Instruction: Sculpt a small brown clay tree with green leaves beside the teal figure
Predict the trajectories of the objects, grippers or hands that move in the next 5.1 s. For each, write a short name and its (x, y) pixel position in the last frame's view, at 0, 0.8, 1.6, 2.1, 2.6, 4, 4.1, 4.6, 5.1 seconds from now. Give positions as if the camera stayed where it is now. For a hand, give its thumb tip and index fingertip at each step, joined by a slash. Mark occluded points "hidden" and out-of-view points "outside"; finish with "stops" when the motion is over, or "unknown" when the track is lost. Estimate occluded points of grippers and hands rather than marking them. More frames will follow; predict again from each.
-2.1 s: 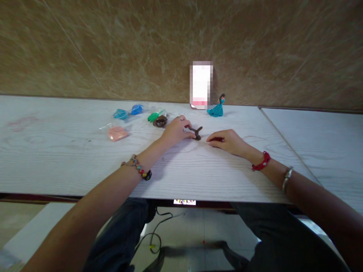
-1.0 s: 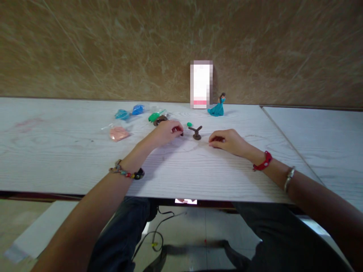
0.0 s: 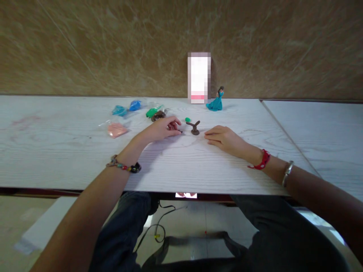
left hand: (180, 133)/(181, 127) (177, 125)/(175, 122) (174, 121)/(173, 124) (176, 118)/(173, 124) (186, 137)/(186, 140) (175, 113)/(172, 116) stops
right hand: (207, 139)/(202, 138) (214, 145)/(205, 135) (213, 145)/(207, 142) (190, 138)/(191, 136) (190, 139)/(192, 139) (213, 132)/(209, 128) (211, 134)/(206, 132) (210, 139)/(206, 138) (207, 147)/(201, 140)

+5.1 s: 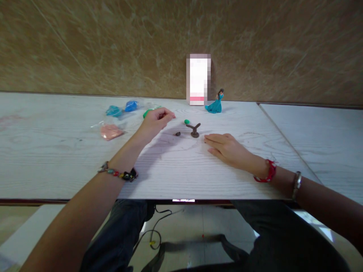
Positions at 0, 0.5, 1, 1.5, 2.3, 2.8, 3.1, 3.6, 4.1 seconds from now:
thin brown clay twig: (208, 142) (206, 142) (204, 143) (206, 141) (204, 139) (204, 138) (223, 122) (207, 142) hidden
left hand: (174, 115)/(174, 118) (173, 115)/(174, 119) (175, 117)/(176, 121) (175, 118)/(175, 121) (204, 140)/(202, 141) (196, 135)/(195, 139) (167, 114)/(168, 117) (176, 134)/(175, 135) (173, 131)/(176, 131)
right hand: (209, 150)/(202, 144) (210, 150)/(201, 142) (208, 143)/(205, 140) (207, 140)/(204, 143) (207, 139)/(207, 139) (209, 138)/(210, 139) (223, 119)/(221, 118) (210, 142)/(204, 142) (207, 141)/(204, 142)

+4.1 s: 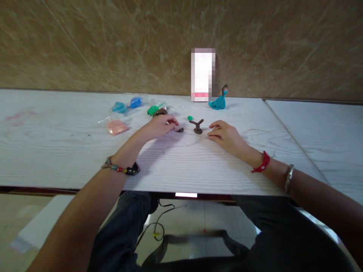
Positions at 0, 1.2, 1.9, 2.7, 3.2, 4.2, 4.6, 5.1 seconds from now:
thin brown clay twig: hidden (209, 142) (211, 143) (214, 144) (212, 143) (201, 138) (201, 137) (200, 141)
left hand: (176, 126)/(179, 127) (177, 126)/(176, 130) (178, 126)/(177, 129) (177, 125)/(176, 128) (178, 124)/(177, 127) (199, 138)/(196, 141) (199, 138)/(196, 140) (201, 141)/(195, 142)
right hand: (210, 137)/(206, 139) (210, 144)/(205, 140) (218, 158)/(208, 148) (219, 152)/(211, 141) (214, 142)/(213, 145) (201, 138)/(204, 139) (201, 139)/(204, 140) (200, 142)/(202, 142)

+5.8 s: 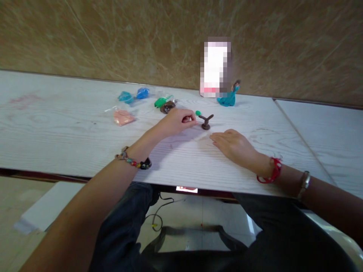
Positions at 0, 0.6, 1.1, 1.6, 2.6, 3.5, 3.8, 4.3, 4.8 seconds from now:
small brown clay lump: hidden hidden hidden hidden hidden hidden hidden (197, 121) (205, 130)
thin brown clay twig: (212, 139) (214, 141) (214, 141) (216, 118) stops
left hand: (198, 124)/(194, 126) (196, 124)/(193, 126) (196, 124)/(193, 127) (203, 117)/(205, 113) (205, 122)/(210, 117) (199, 114)/(203, 110) (190, 123)/(190, 120) (198, 124)/(196, 123) (205, 134)/(202, 130)
right hand: (215, 143)/(211, 141) (220, 146)/(211, 141) (214, 139)/(213, 141) (215, 118)/(215, 121) (213, 118)/(212, 120) (221, 112)/(216, 116) (229, 108)/(224, 112) (211, 128)/(209, 124) (208, 133)/(204, 131)

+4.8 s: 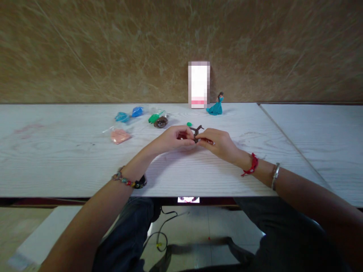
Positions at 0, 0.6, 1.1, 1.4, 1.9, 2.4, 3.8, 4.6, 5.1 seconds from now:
small brown clay lump: (195, 140) (189, 139) (185, 139) hidden hidden hidden hidden hidden hidden
thin brown clay twig: hidden hidden (211, 141) (200, 148) hidden hidden (217, 153) (220, 155) (222, 133)
left hand: (195, 144)/(192, 141) (198, 144)/(194, 144) (185, 142)/(184, 142) (182, 138)/(180, 140) (186, 137)/(179, 134) (189, 141)/(182, 143) (188, 144)/(182, 147) (188, 144)/(181, 147) (195, 141)/(193, 142)
right hand: (198, 142)/(195, 141) (199, 141)/(196, 142) (209, 130)/(211, 134) (201, 146)/(199, 148) (214, 148)/(212, 151) (215, 153)/(212, 151) (224, 157)/(216, 156) (223, 157)/(219, 157) (223, 131)/(222, 133)

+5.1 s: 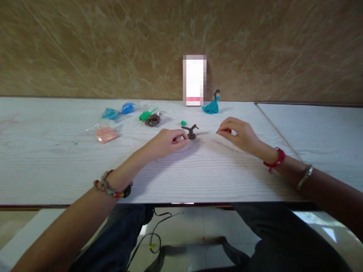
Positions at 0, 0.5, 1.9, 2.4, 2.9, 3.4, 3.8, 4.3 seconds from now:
small brown clay lump: hidden (167, 137) (167, 137) (167, 137) (167, 137) (167, 137) (167, 139) (187, 148)
thin brown clay twig: (217, 133) (201, 124) (198, 127) stops
left hand: (189, 141)/(187, 143) (198, 145)/(200, 134) (200, 145)/(199, 129) (200, 145)/(199, 130) (200, 146)/(198, 131) (190, 148)/(196, 146) (170, 137)/(162, 138) (189, 150)/(187, 150)
right hand: (218, 131)/(217, 133) (204, 123)/(201, 124) (201, 125)/(200, 126) (201, 124)/(201, 127) (201, 124)/(200, 127) (210, 123)/(209, 123) (215, 129)/(215, 131) (200, 156)/(200, 148)

